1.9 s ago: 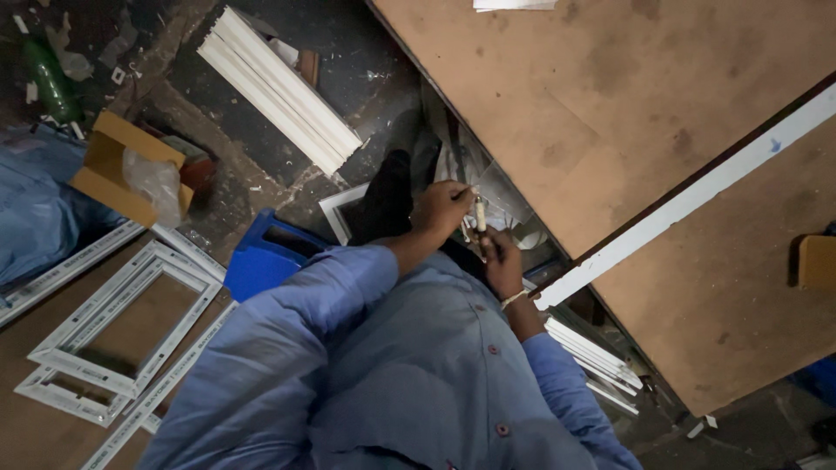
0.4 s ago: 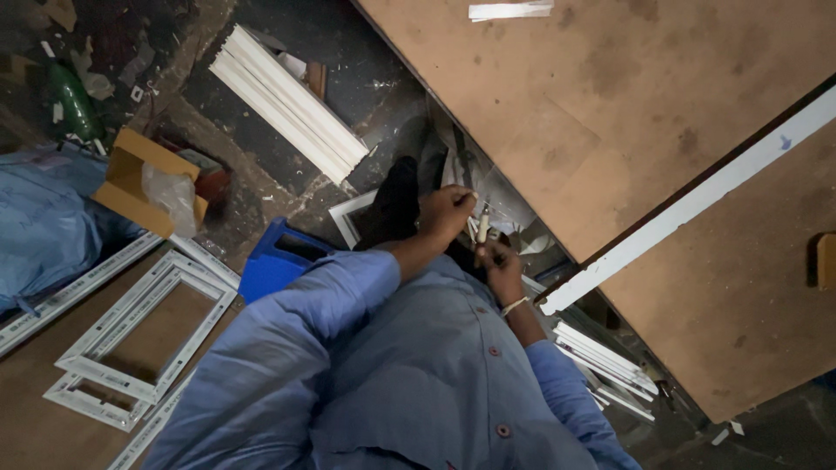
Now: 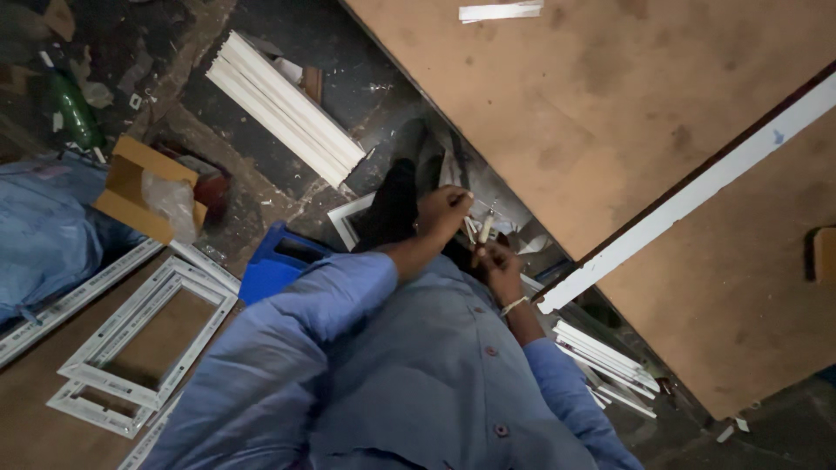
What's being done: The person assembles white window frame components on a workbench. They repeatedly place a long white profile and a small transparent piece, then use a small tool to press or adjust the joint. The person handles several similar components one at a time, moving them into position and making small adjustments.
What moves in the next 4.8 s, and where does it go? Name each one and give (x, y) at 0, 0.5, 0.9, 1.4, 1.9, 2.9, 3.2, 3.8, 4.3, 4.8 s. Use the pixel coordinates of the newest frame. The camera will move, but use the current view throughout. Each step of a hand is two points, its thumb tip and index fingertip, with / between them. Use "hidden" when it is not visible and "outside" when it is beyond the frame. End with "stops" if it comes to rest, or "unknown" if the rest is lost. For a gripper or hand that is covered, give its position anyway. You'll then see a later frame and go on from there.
glass cutter with amber and white handle: (483, 236) (494, 241) (499, 247) (498, 251) (494, 251) (492, 252) (507, 269) (618, 204) stops
small transparent glass pane: (529, 162) (528, 164) (523, 167) (517, 165) (512, 167) (512, 166) (512, 168) (529, 179) (509, 174) (503, 187)
left hand: (470, 197)/(468, 196) (465, 198)/(464, 193) (465, 195)/(461, 196) (458, 195)/(458, 193) (454, 193)/(455, 191) (453, 190)/(454, 190) (458, 195)/(449, 189) (556, 151)/(575, 124) (560, 163)/(575, 140) (535, 155)/(551, 130)
right hand: (481, 249)/(477, 249) (484, 256)/(479, 252) (485, 262)/(481, 258) (479, 268)/(477, 259) (475, 265)/(476, 259) (473, 266)/(470, 259) (487, 283)/(488, 281) (511, 238)/(496, 241) (502, 232)/(480, 222) (513, 236)/(488, 237)

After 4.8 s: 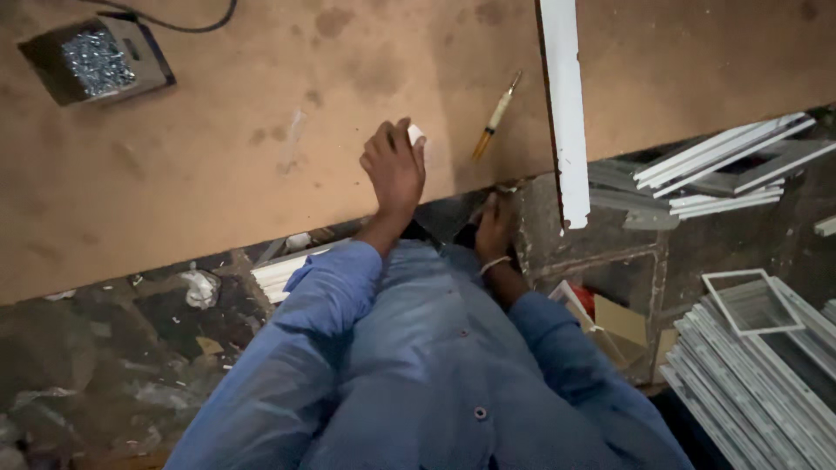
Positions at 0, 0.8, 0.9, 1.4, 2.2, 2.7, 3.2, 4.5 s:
small transparent glass pane: (439, 180) (435, 194) (436, 192) (439, 192) (433, 210) (433, 210) (435, 211) (438, 204)
left hand: (423, 141)/(407, 118) (407, 155)/(418, 132) (410, 153)/(419, 132) (414, 154)/(422, 133) (419, 173)/(438, 151) (420, 176)/(436, 153) (421, 175)/(436, 152) (433, 163)/(446, 143)
right hand: (492, 191)/(481, 208) (469, 220)/(456, 244) (463, 225)/(464, 227) (477, 221)/(462, 243) (501, 199)/(490, 214) (490, 222)/(471, 239) (487, 226)/(467, 243) (483, 231)/(469, 238)

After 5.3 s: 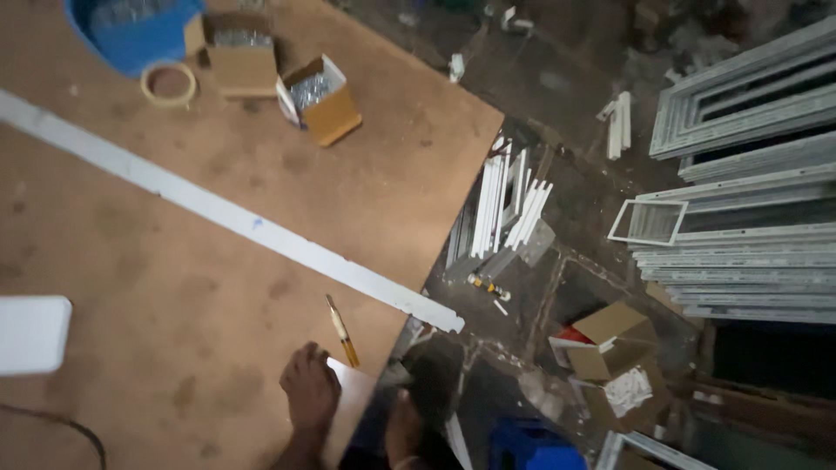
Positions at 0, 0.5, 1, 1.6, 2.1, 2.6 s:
small transparent glass pane: (359, 396) (363, 397) (360, 414) (355, 425) (357, 423) (297, 384)
left hand: (327, 367)/(326, 353) (330, 364)/(329, 349) (330, 367)/(329, 360) (326, 382)/(319, 364) (326, 378)/(323, 359) (221, 348)/(195, 349)
right hand: (406, 385)/(398, 391) (409, 388)/(406, 388) (404, 403)/(398, 424) (403, 425)/(395, 449) (401, 417)/(394, 440) (488, 373)/(488, 369)

